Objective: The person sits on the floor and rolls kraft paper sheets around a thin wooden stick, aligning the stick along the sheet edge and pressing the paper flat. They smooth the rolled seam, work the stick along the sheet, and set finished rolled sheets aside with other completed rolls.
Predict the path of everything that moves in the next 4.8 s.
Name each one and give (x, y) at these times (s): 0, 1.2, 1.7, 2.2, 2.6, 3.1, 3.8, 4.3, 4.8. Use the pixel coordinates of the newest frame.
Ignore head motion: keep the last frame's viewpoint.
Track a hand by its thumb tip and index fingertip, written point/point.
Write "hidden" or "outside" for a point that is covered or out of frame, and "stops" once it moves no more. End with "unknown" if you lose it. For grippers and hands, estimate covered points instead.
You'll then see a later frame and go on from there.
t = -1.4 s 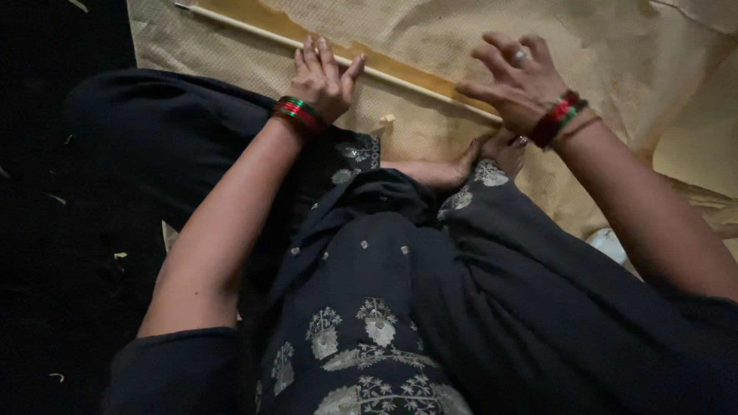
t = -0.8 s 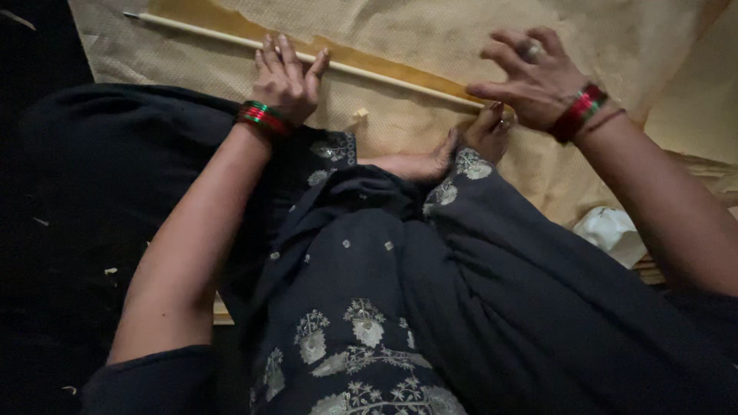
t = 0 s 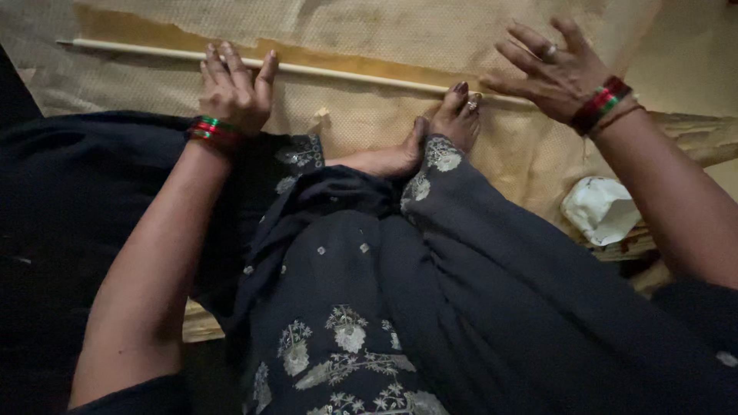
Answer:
left hand: (257, 75)/(270, 50) (222, 76)/(241, 54) (234, 75)/(253, 51) (239, 76)/(257, 54) stops
right hand: (529, 73)/(488, 77) (563, 208)/(587, 208) (485, 135)/(506, 100) (483, 138)/(516, 92) (474, 135)/(495, 92) (518, 115)/(529, 62) (524, 118)/(521, 89) (521, 97)/(551, 63) (538, 115)/(521, 103)

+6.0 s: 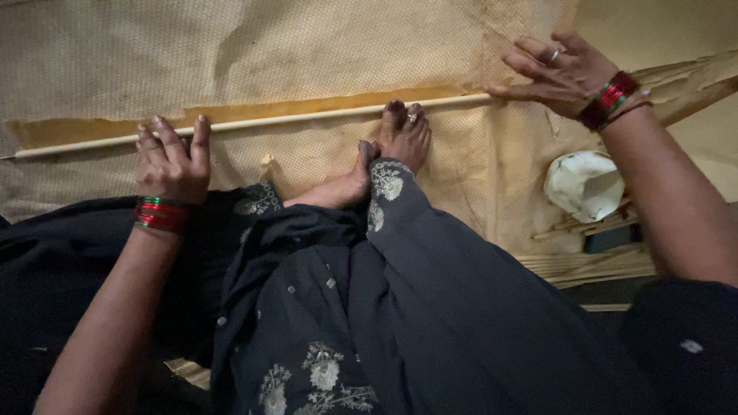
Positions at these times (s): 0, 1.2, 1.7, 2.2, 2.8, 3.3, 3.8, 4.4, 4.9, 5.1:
rolled kraft paper tube: (259, 121) (266, 118) (265, 118) (291, 114) (299, 58) outside outside (271, 98) outside outside
left hand: (187, 138)/(196, 114) (199, 134)/(208, 110) (208, 134)/(215, 105) (240, 141)/(200, 100) (209, 9)/outside outside outside (195, 97)/(140, 60) outside (184, 42)/(136, 17)
right hand: (532, 79)/(496, 86) (453, 94)/(427, 77) (458, 88)/(446, 71) (415, 70)/(459, 26) (350, 14)/outside outside outside (405, 68)/(455, 18) outside outside

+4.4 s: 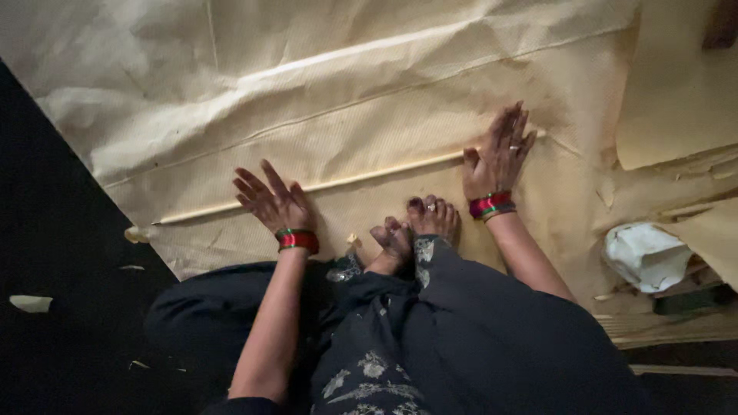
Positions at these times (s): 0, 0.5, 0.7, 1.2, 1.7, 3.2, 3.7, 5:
rolled kraft paper tube: (352, 179) (338, 112) (330, 112) (359, 184) (346, 122) (388, 187) (370, 144) (365, 145)
left hand: (295, 180)/(260, 158) (233, 64)/(190, 39) (290, 142)/(260, 130) (291, 180)/(251, 162) (247, 100)/(222, 81) (298, 199)/(261, 183) (254, 99)/(212, 78) (333, 113)/(292, 88)
right hand: (463, 146)/(508, 107) outside (465, 94)/(498, 42) (458, 150)/(492, 111) (503, 43)/outside (467, 179)/(502, 138) (469, 74)/(513, 26) (429, 130)/(474, 80)

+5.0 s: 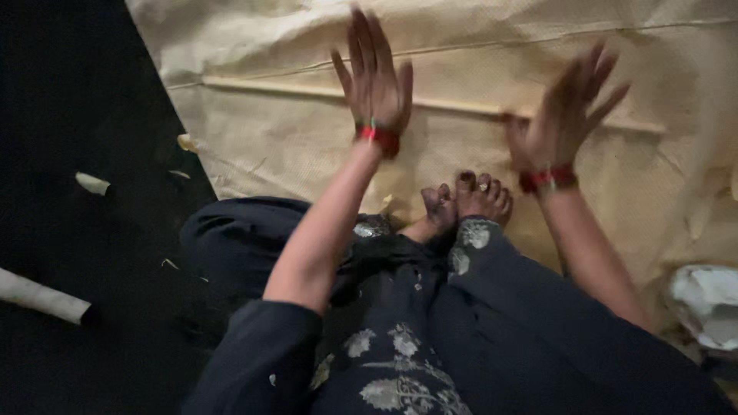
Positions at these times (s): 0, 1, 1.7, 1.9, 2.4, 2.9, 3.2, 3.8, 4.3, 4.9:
rolled kraft paper tube: (432, 105) (440, 79) (428, 94) (438, 60) (427, 97) (451, 132) (444, 97) (425, 106) (440, 40) (447, 156)
left hand: (406, 62)/(370, 25) (421, 12)/outside (343, 69)/(310, 26) outside (332, 77)/(327, 75) (345, 83)/(305, 46) (298, 46)/(264, 6) (307, 48)/(269, 15) (327, 29)/(293, 8) (368, 120)/(331, 90)
right hand: (508, 102)/(583, 51) (557, 56)/(624, 10) (540, 96)/(601, 51) (575, 30)/outside (572, 124)/(609, 94) (543, 98)/(602, 57) (550, 95)/(605, 41) (553, 113)/(613, 81) (568, 73)/(624, 18) (533, 142)/(587, 108)

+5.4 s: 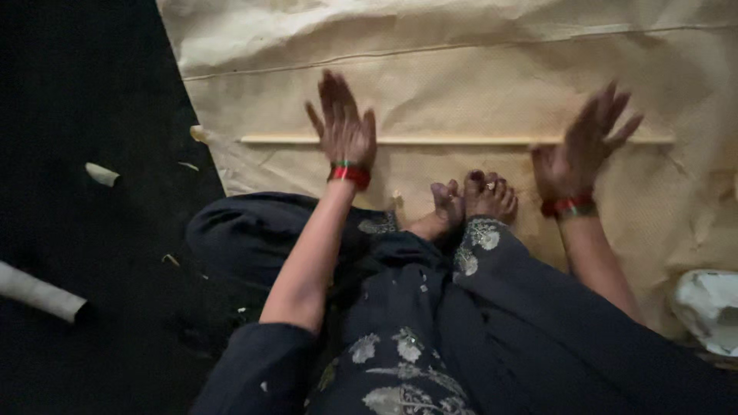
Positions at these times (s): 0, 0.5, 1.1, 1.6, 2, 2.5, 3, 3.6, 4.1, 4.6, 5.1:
rolled kraft paper tube: (455, 141) (424, 143) (430, 118) (445, 138) (430, 92) (431, 140) (433, 76) (439, 170) (430, 128) (418, 142) (695, 27)
left hand: (368, 109)/(335, 77) (399, 121)/(369, 90) (398, 102)/(373, 73) (343, 126)/(307, 103) (315, 32)/(270, 3) (331, 115)/(296, 89) outside (301, 138)/(258, 125) (281, 76)/(232, 50) (434, 152)/(420, 135) (542, 89)/(535, 81)
right hand: (539, 132)/(608, 79) (506, 155)/(556, 114) (528, 120)/(582, 71) (528, 122)/(582, 79) (540, 41)/outside (549, 149)/(595, 122) (548, 53)/(624, 3) (571, 164)/(620, 145) (582, 83)/(596, 80) (653, 135)/(648, 140) unknown

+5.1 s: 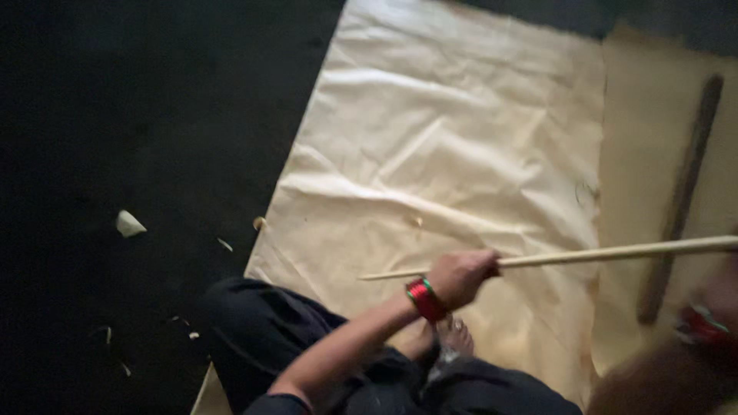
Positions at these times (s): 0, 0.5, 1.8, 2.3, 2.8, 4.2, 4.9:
rolled kraft paper tube: (553, 258) (573, 257) hidden hidden hidden hidden hidden
thin metal rod: hidden hidden (536, 313) (575, 235) (589, 252) (457, 235) (435, 256)
large flat kraft paper sheet: (669, 190) (669, 190) (669, 190) (669, 190) (669, 190) outside outside
dark flat weight bar: (681, 198) (681, 198) (681, 198) (681, 198) (681, 198) (681, 198) outside
left hand: (493, 275)/(489, 270) (462, 264)/(462, 257) unknown
right hand: outside/(714, 253) outside/(709, 275) outside outside outside/(509, 407) (643, 408)/outside (624, 319)/(665, 322)

